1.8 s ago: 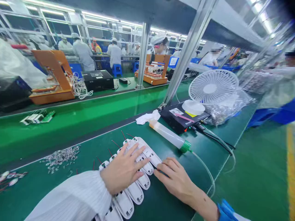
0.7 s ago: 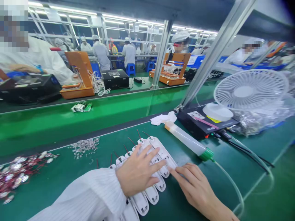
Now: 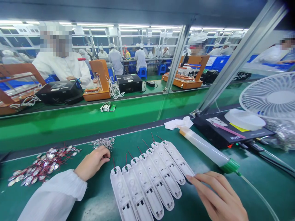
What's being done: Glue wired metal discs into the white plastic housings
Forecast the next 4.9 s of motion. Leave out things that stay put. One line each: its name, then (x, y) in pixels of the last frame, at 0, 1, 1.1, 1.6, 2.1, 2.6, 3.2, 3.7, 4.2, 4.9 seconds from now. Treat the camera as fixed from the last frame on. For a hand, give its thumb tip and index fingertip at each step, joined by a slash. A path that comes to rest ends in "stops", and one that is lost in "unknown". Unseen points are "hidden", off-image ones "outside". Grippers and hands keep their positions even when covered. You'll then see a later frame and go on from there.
pink tweezers: (229, 131) (229, 131) (229, 131) (229, 131) (229, 131) (229, 131) (225, 125) (207, 190) (202, 191) (194, 190)
left hand: (109, 156)/(109, 160) (161, 177)/(169, 183) (162, 179)/(169, 184) (185, 169)/(191, 160) (179, 170)/(188, 161) (180, 171)/(188, 161) (177, 171)/(186, 159) (181, 172)/(187, 159) (177, 171)/(186, 159) unknown
right hand: (201, 184)/(188, 180) (179, 185)/(169, 184) (182, 188)/(171, 187) (210, 180)/(200, 181) (204, 180)/(194, 180) (220, 184)/(204, 172) (220, 123)/(223, 121) (214, 205)/(205, 184) (210, 205)/(198, 184) (208, 210)/(195, 187)

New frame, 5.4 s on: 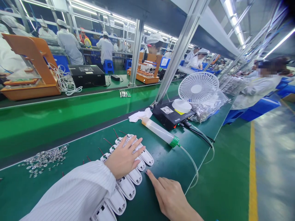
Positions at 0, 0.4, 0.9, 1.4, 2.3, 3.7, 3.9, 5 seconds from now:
pink tweezers: (148, 174) (147, 174) (144, 187) (143, 187) (136, 207) (124, 220) (123, 220) outside
left hand: (142, 161)/(146, 148) (142, 162)/(145, 148) (141, 161)/(146, 148) (141, 162)/(146, 148) (121, 194)/(131, 173) (122, 193)/(131, 172) (122, 193)/(131, 172) (124, 195)/(131, 172)
right hand: (158, 185)/(148, 172) (160, 186)/(147, 172) (155, 200)/(145, 184) (160, 203)/(144, 185) (149, 220)/(139, 201) outside/(130, 213) outside/(130, 214) outside

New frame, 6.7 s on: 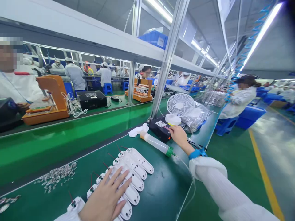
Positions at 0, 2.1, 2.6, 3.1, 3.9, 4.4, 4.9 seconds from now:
glue syringe with green cap: (156, 144) (156, 144) (156, 144) (156, 144) (166, 139) (163, 137) (174, 133)
white plastic housing: (141, 160) (112, 145) (110, 147) (108, 152) stops
white plastic housing: (134, 165) hidden hidden (110, 157) stops
white plastic housing: (130, 174) (107, 159) (104, 161) (125, 165) hidden hidden hidden
white plastic housing: (129, 190) (111, 168) (109, 172) (127, 177) hidden hidden hidden
white plastic housing: (124, 207) (119, 172) (122, 177) (116, 190) stops
right hand: (167, 129)/(169, 126) (99, 166)/(96, 156) (98, 169)/(94, 156) (151, 147)/(147, 156) (158, 131)/(155, 131) (153, 131)/(155, 130) (162, 125)/(164, 122)

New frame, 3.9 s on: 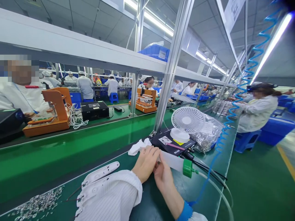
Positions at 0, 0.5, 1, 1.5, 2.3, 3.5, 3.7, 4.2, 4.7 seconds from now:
glue syringe with green cap: (171, 161) (167, 159) (181, 156) (165, 144) (133, 150) (135, 159) stops
crumpled white tissue: (139, 146) (142, 145) (142, 146) hidden hidden (128, 149) stops
left hand: (155, 158)/(160, 152) (138, 150)/(136, 147) (137, 149)/(134, 146) (97, 169)/(99, 165) (92, 183)/(93, 176) stops
right hand: (160, 153)/(158, 151) (154, 152)/(157, 149) (165, 146)/(168, 141) (146, 145)/(144, 146) (110, 158)/(113, 167) (110, 164)/(114, 166) (109, 165)/(113, 168) stops

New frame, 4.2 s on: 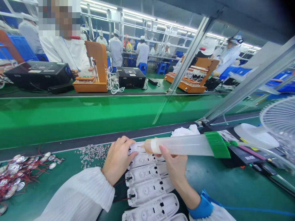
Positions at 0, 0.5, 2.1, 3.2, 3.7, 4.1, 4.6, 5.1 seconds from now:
glue syringe with green cap: (187, 145) (187, 144) (191, 146) hidden (198, 154) (195, 155) (199, 154) (199, 157)
left hand: (134, 152)/(136, 145) (134, 151)/(136, 145) (134, 151)/(135, 144) (134, 162)/(135, 154) (135, 165)/(136, 157) stops

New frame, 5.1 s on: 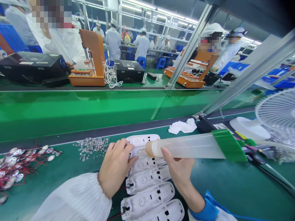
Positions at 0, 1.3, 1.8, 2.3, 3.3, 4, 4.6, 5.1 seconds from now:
glue syringe with green cap: (195, 147) (198, 147) (208, 146) (208, 151) (208, 161) (205, 163) (209, 162) (219, 161)
left hand: (133, 156)/(135, 152) (133, 157)/(134, 150) (133, 157)/(135, 149) (135, 171)/(135, 163) stops
right hand: (162, 145)/(165, 145) (165, 146)/(168, 148) (189, 141)/(181, 144) unknown

